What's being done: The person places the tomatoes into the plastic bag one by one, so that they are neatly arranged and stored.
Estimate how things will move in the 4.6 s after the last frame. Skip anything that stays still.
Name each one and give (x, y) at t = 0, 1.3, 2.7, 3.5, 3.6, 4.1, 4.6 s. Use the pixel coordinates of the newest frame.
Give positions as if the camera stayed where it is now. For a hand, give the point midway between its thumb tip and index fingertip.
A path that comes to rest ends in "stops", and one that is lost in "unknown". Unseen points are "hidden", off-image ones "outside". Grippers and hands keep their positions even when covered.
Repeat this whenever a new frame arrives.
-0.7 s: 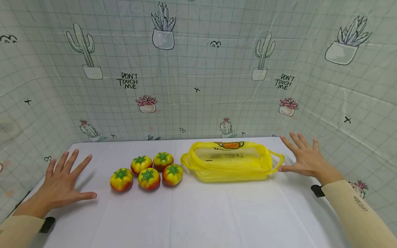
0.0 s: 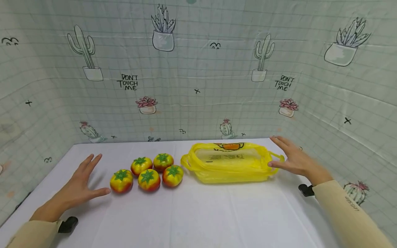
red and yellow tomato: (122, 181) (122, 180) (120, 179) (121, 173) (122, 172) (140, 167) (156, 166)
left hand: (110, 170) (126, 179) (126, 176) (126, 170) (128, 169) (144, 165) (161, 164)
right hand: (270, 150) (257, 158) stops

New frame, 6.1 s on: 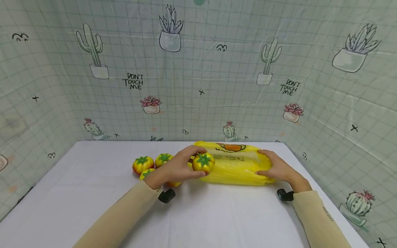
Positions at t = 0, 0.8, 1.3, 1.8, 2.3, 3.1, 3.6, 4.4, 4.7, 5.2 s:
red and yellow tomato: (203, 163) (231, 153) (239, 149) (246, 154) (248, 162) stops
left hand: (208, 162) (234, 152) (243, 149) (250, 155) (249, 158) (250, 158) (250, 157) (248, 158) (243, 162) (228, 169)

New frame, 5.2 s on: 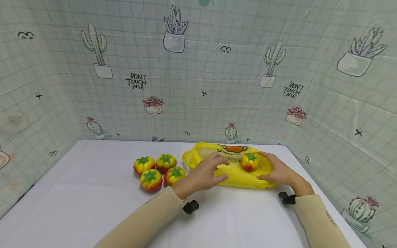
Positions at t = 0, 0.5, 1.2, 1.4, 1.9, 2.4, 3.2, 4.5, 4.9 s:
left hand: (230, 171) (206, 174) (180, 176) (173, 174) (164, 173) (160, 176) stops

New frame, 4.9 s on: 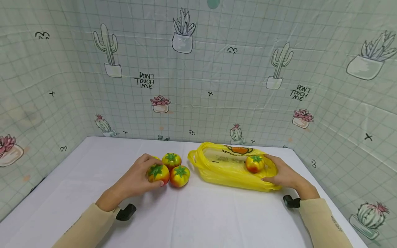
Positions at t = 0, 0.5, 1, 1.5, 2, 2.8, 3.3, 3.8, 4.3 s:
red and yellow tomato: (158, 175) (164, 175) (173, 174) (191, 172) (207, 167) (229, 153) (236, 152) (237, 157) (238, 159)
left hand: (166, 174) (171, 174) (180, 174) (197, 172) (213, 167) (235, 152) (241, 150) (243, 157) (244, 158)

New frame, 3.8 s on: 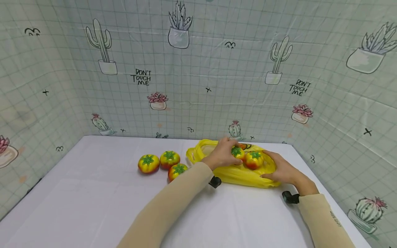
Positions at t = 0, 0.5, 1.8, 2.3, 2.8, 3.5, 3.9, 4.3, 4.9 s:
left hand: (242, 154) (242, 155) (238, 156) (238, 156) (238, 158) (222, 165) (204, 164) (187, 161) (168, 157)

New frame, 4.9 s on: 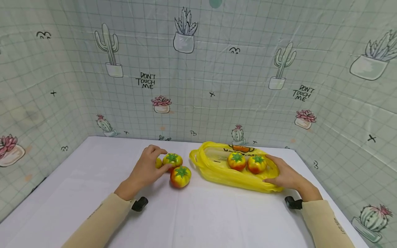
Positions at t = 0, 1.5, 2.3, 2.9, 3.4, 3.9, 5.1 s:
red and yellow tomato: (154, 164) (152, 165) (151, 165) (151, 164) (152, 162) (152, 159) (163, 158)
left hand: (171, 159) (156, 162) (155, 163) (155, 163) (155, 161) (155, 157) (167, 157)

